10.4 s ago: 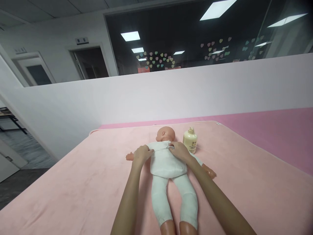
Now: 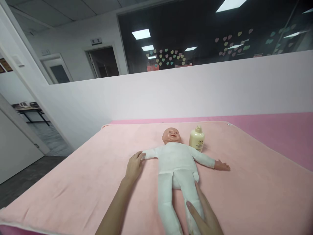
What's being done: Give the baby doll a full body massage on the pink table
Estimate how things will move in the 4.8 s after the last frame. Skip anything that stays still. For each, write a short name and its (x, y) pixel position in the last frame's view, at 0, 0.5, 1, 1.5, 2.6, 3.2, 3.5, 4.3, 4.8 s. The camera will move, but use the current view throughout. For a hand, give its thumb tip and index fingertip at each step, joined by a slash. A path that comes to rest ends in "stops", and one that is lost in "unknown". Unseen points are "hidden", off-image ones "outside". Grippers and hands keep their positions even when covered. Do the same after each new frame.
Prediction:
left hand: (140, 161)/(146, 155) (142, 163)/(146, 155) (142, 163)/(146, 155) (143, 163)/(146, 155) (143, 163)/(146, 156) (143, 163)/(146, 155) (143, 163)/(146, 156) (143, 162)/(147, 156) (153, 166)/(156, 166)
right hand: (188, 210)/(195, 184) (193, 201)/(196, 185) stops

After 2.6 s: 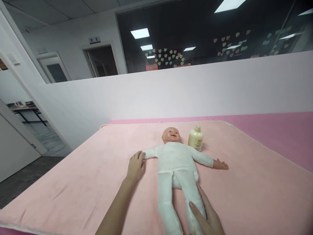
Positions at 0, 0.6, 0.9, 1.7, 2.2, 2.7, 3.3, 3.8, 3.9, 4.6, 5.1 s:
left hand: (142, 163)/(146, 155) (142, 163)/(146, 155) (142, 162)/(146, 155) (143, 162)/(147, 156) (153, 165)/(156, 165) (152, 165)/(152, 161) (153, 163)/(147, 152) (145, 155)/(144, 150) (141, 153)/(140, 149) (140, 153)/(139, 153) (140, 151)/(140, 150)
right hand: (192, 199)/(196, 184) (191, 201)/(195, 184) (191, 201)/(195, 185) (193, 199)/(195, 185) (192, 200)/(196, 184) (207, 202)/(201, 188) (207, 165)/(202, 162) unknown

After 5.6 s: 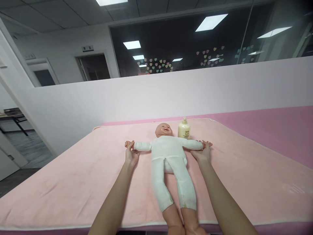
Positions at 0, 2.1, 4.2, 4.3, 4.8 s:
right hand: (201, 142)/(204, 144) (197, 139)/(201, 141) (197, 141)/(200, 139) (198, 141)/(200, 139) (201, 141)/(200, 142)

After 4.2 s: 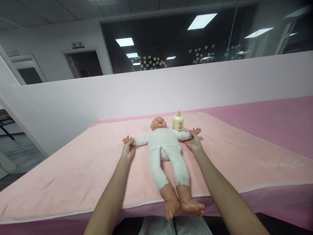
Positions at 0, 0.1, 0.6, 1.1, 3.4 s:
left hand: (133, 140)/(129, 135) (133, 140)/(129, 135) (133, 140)/(129, 136) (132, 139)/(129, 136) (138, 139)/(132, 141)

